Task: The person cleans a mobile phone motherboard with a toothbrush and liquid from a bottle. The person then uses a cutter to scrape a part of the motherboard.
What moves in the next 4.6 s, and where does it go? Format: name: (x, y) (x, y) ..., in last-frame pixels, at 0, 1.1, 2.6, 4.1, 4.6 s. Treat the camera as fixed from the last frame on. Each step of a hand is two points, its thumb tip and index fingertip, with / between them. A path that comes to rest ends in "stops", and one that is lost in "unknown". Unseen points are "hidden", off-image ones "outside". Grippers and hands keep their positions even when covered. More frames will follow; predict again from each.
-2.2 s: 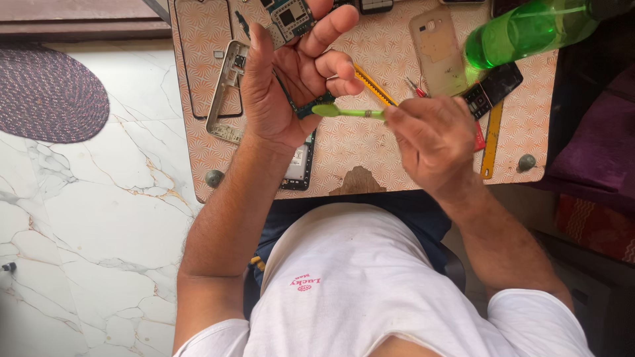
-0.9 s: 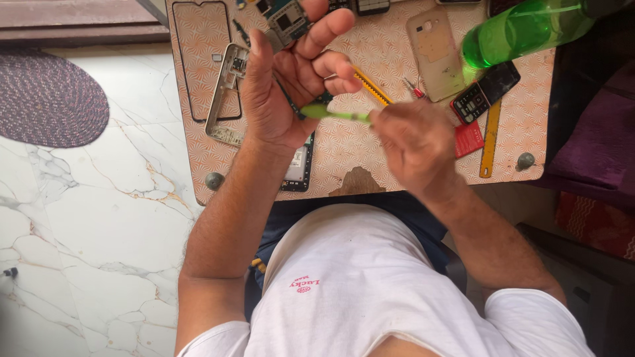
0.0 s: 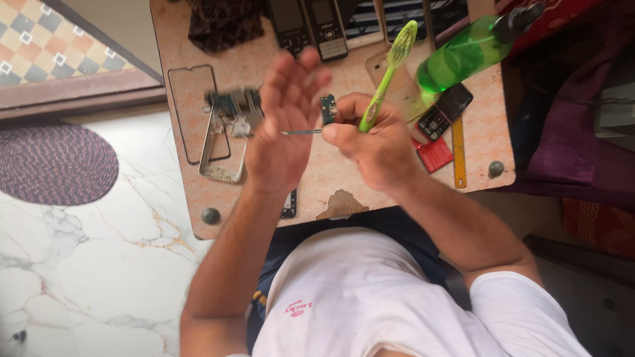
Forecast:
teal phone motherboard: (256, 113) (319, 148) (321, 125) (327, 125) (328, 127)
green toothbrush: (384, 85) (356, 153) (374, 130) (379, 131) (383, 128)
left hand: (272, 123)/(289, 62) (332, 161)/(320, 145) (332, 139)/(321, 131) (335, 141)/(327, 132) (335, 140)/(327, 134)
right hand: (330, 133)/(330, 128) (337, 146)/(335, 141) (398, 122)/(380, 123) (401, 121)/(389, 121) (398, 121)/(389, 119)

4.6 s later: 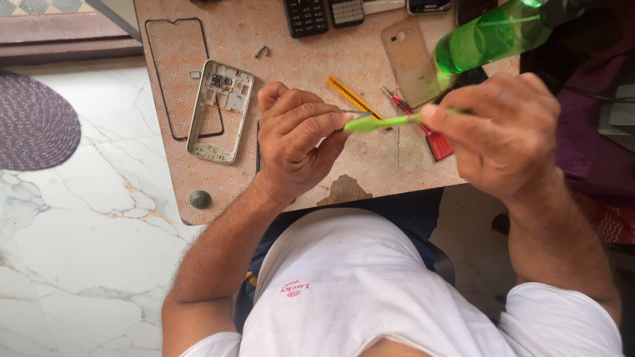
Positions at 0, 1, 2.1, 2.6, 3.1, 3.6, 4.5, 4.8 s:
teal phone motherboard: (351, 112) (343, 107) (330, 102) (332, 102) (334, 103) stops
green toothbrush: (415, 118) (412, 129) (397, 130) (396, 130) (406, 131) (393, 133) (395, 129) (392, 137)
left hand: (357, 127)/(349, 120) (352, 119)/(341, 123) (341, 113)/(343, 118) (343, 114)/(341, 121) (341, 113)/(341, 121) (351, 115)/(338, 123) (348, 114)/(340, 120) (351, 120)/(338, 124)
right hand: (432, 110)/(424, 109) (421, 138)/(423, 124) (408, 140)/(404, 130) (405, 140)/(403, 130) (409, 138)/(412, 129) (403, 140)/(405, 132) stops

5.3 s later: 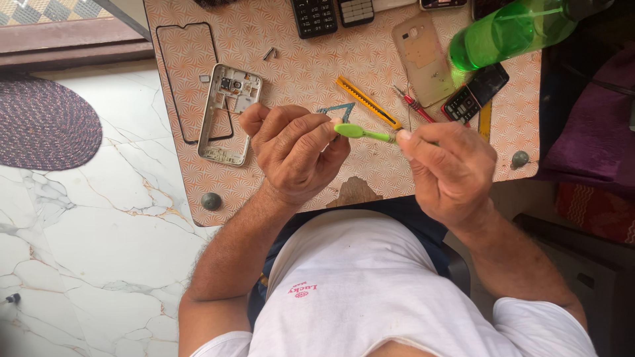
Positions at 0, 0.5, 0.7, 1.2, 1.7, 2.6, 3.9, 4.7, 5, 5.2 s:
teal phone motherboard: (333, 108) (335, 109) (335, 109) (339, 111) (345, 116) (346, 116) (329, 102) (315, 79) (304, 83) (299, 82)
green toothbrush: (393, 139) (393, 141) (397, 136) (410, 124) (399, 104) (401, 106) (401, 105) (396, 110) (375, 120) (370, 128)
left hand: (352, 123)/(335, 132) (350, 122)/(334, 133) (349, 122)/(336, 131) (347, 122)/(336, 127) (350, 124)/(341, 130) (355, 127)/(340, 137) (365, 134)/(362, 134) (222, 85)/(279, 34) (237, 77)/(291, 31) (242, 69)/(295, 34)
right hand: (407, 139)/(405, 132) (409, 141)/(405, 135) (409, 140)/(408, 133) (423, 126)/(421, 121) (403, 104)/(401, 105) (409, 101)/(401, 103) (385, 119)/(374, 101) (371, 140)/(372, 122) (349, 147)/(351, 134) (351, 150)/(353, 138)

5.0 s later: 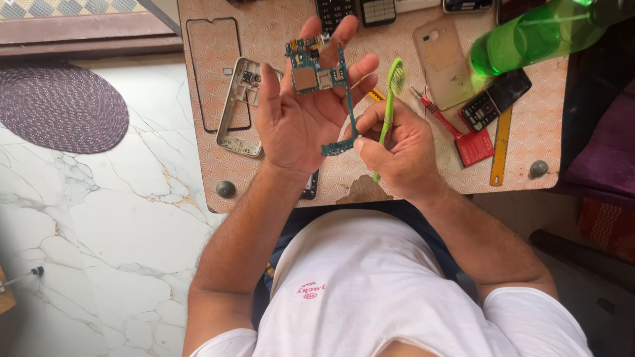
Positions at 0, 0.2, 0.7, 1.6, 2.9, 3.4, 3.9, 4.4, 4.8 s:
teal phone motherboard: (320, 77) (316, 76) (317, 83) (305, 88) (314, 95) (316, 94) (345, 120) (339, 132) (342, 135)
green toothbrush: (387, 119) (381, 126) (388, 159) (376, 153) (399, 133) (402, 130) (446, 122) (446, 128) (432, 126)
left hand: (258, 66)/(313, 27) (263, 60)/(316, 30) (266, 68)/(319, 50) (254, 77)/(310, 66) (256, 80)/(323, 65) (246, 79)/(327, 53) (267, 89)/(373, 77) (265, 97)/(368, 93) (269, 100)/(375, 99)
right hand: (360, 144)/(363, 132) (362, 147)/(364, 135) (384, 169)/(389, 139) (379, 163)/(382, 145) (405, 148)/(396, 135) (412, 145)/(402, 125) (449, 137)/(462, 118) (447, 139)/(463, 124) (436, 137)/(447, 123)

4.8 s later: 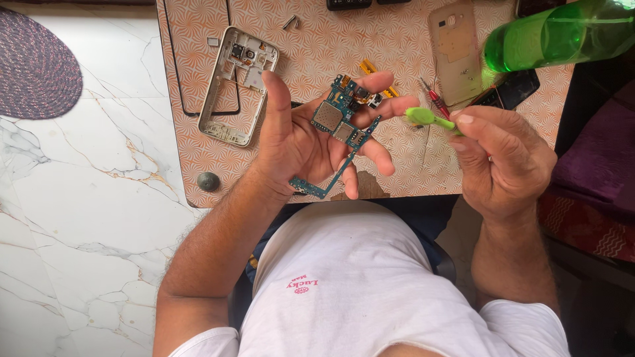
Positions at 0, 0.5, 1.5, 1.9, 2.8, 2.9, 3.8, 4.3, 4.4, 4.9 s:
teal phone motherboard: (342, 123) (336, 123) (328, 113) (318, 113) (332, 129) (331, 129) (337, 127) stops
green toothbrush: (452, 126) (468, 120) (370, 157) stops
yellow cutter knife: (387, 88) (387, 88) (387, 88) (469, 103) (411, 150) (413, 150) (412, 136) stops
left hand: (258, 74)/(383, 83) (255, 72)/(379, 83) (286, 79)/(354, 61) (285, 80)/(351, 65) (293, 101)/(377, 92) (295, 103)/(377, 88) (310, 103)/(375, 93) stops
right hand: (449, 134)/(465, 119) (461, 141)/(475, 114) (397, 113)/(403, 85) (441, 96)/(448, 89) (407, 154)/(416, 145) (409, 152)/(415, 146) (416, 142)/(416, 138) (414, 145)/(415, 144) (414, 145)/(415, 144) (420, 141)/(416, 144)

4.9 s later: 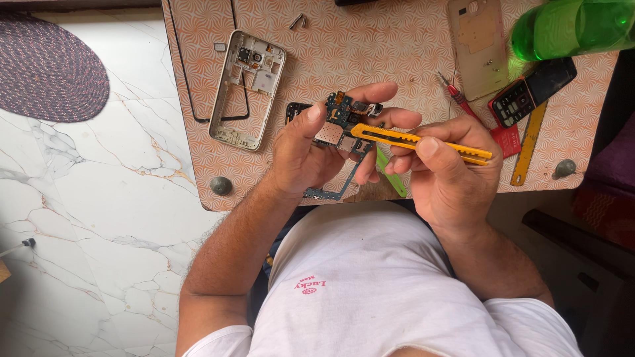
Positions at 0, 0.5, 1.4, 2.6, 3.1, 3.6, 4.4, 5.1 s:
teal phone motherboard: (343, 131) (343, 132) (343, 132) (346, 126) (345, 120) (340, 113) (338, 111) (338, 107)
yellow cutter knife: (421, 144) (421, 148) (419, 153) (418, 165) (417, 162) (407, 157) (404, 142) (421, 144)
left hand: (313, 108)/(387, 92) (316, 108)/(389, 94) (314, 108)/(388, 94) (316, 104)/(391, 88) (312, 101)/(384, 79) (304, 93)/(368, 61) (303, 90)/(366, 60) (300, 83)/(361, 56)
right hand: (433, 143)/(429, 145) (432, 148)/(428, 150) (427, 155)/(425, 154) (420, 166)/(428, 158) (417, 163)/(425, 158) (407, 158)/(416, 153) (414, 144)/(415, 140) (432, 146)/(434, 138)

